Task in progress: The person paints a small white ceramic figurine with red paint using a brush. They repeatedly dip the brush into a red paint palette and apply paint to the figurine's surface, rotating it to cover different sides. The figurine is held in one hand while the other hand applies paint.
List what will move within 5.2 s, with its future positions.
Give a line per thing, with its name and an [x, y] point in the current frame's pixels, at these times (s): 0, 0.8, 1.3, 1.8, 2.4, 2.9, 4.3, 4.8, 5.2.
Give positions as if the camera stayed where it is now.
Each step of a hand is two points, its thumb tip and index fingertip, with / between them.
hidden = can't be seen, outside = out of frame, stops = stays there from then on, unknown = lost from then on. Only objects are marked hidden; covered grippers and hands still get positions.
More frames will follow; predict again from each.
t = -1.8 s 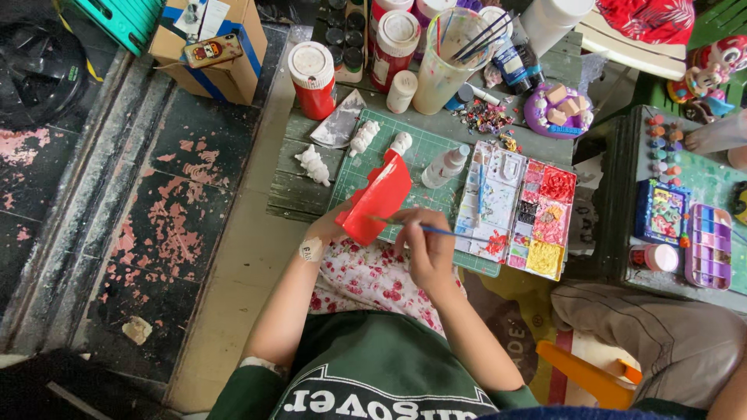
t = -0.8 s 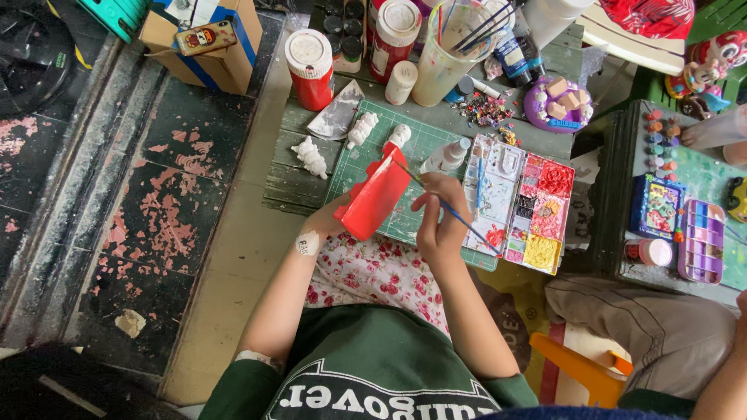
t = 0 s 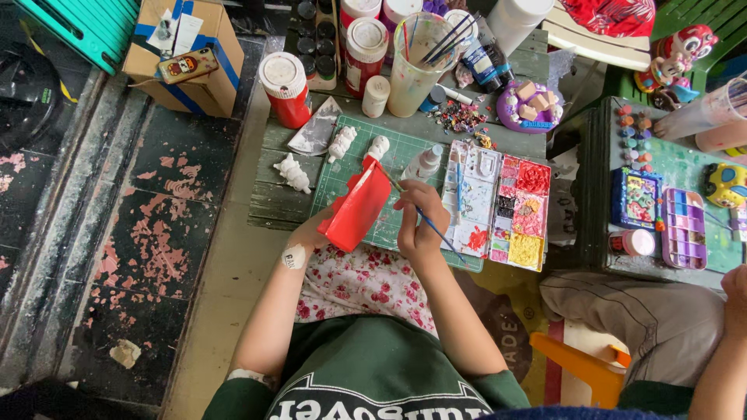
red-painted ceramic figurine: [356, 207] [356, 207] [349, 211] [319, 215] [320, 212] [344, 211] [351, 212] stops
blue-handled paintbrush: [420, 212] [404, 251] [429, 249] [568, 213] [577, 225] [424, 201] [436, 211] [435, 216] [425, 223]
left hand: [357, 212]/[368, 198] [362, 226]/[373, 205] [353, 225]/[360, 199] [337, 213]/[340, 189] [337, 212]/[341, 190] [352, 220]/[361, 201] [356, 225]/[369, 206] [352, 216]/[367, 204] [359, 227]/[369, 205]
right hand: [406, 203]/[401, 202] [394, 228]/[387, 226] [422, 238]/[413, 233] [549, 203]/[551, 204] [562, 207]/[563, 207] [404, 201]/[408, 198] [410, 199]/[410, 194] [408, 199]/[405, 195] [400, 205]/[400, 203]

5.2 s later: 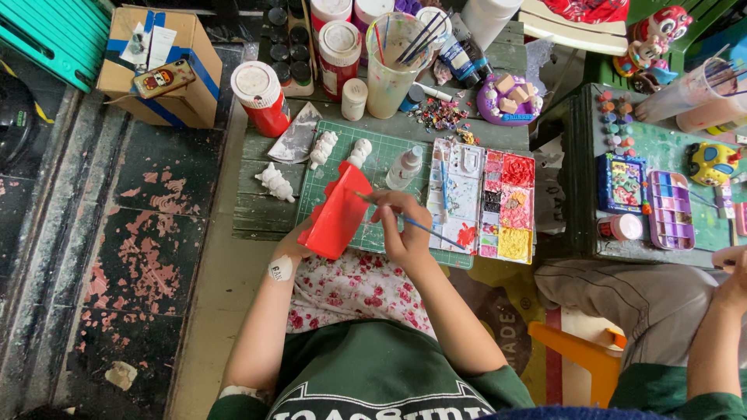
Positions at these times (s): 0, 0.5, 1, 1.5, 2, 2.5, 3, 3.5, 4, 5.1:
red-painted ceramic figurine: [337, 212] [340, 211] [341, 210] [342, 211] [344, 208] [350, 204] [349, 205] [345, 205] stops
blue-handled paintbrush: [412, 222] [411, 208] [408, 219] [416, 210] [415, 228] [402, 232] [418, 204] [410, 223] [393, 254] [402, 240]
left hand: [347, 230]/[357, 206] [348, 234]/[361, 207] [353, 228]/[363, 203] [351, 223]/[362, 201] [349, 219]/[362, 200] [355, 216]/[368, 205] [355, 222]/[365, 199] [352, 222]/[363, 201] [349, 216]/[361, 201] [346, 215]/[355, 201]
right hand: [385, 206]/[386, 203] [392, 201]/[391, 200] [388, 202]/[385, 200] [398, 196]/[393, 192] [390, 221]/[385, 222] [369, 224]/[367, 224] [389, 199]/[385, 197] [384, 212]/[379, 210] [368, 239]/[364, 238] [375, 233]/[368, 238]

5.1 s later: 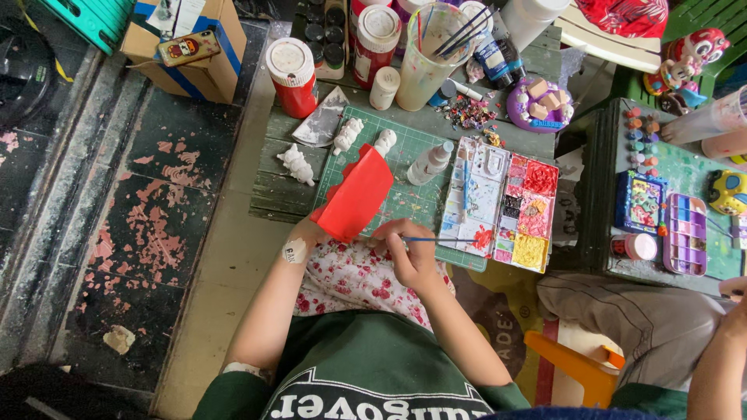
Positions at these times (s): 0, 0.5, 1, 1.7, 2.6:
blue-handled paintbrush: [418, 239] [429, 221] [436, 223] [482, 250] [555, 300]
left hand: [361, 208]/[371, 194] [368, 213]/[374, 197] [362, 201]/[373, 181] [350, 204]/[360, 187] [353, 189]/[337, 193]
right hand: [391, 229]/[383, 234] [402, 215]/[392, 217] [418, 208]/[413, 204] [473, 237]/[460, 235] [552, 281]/[544, 278]

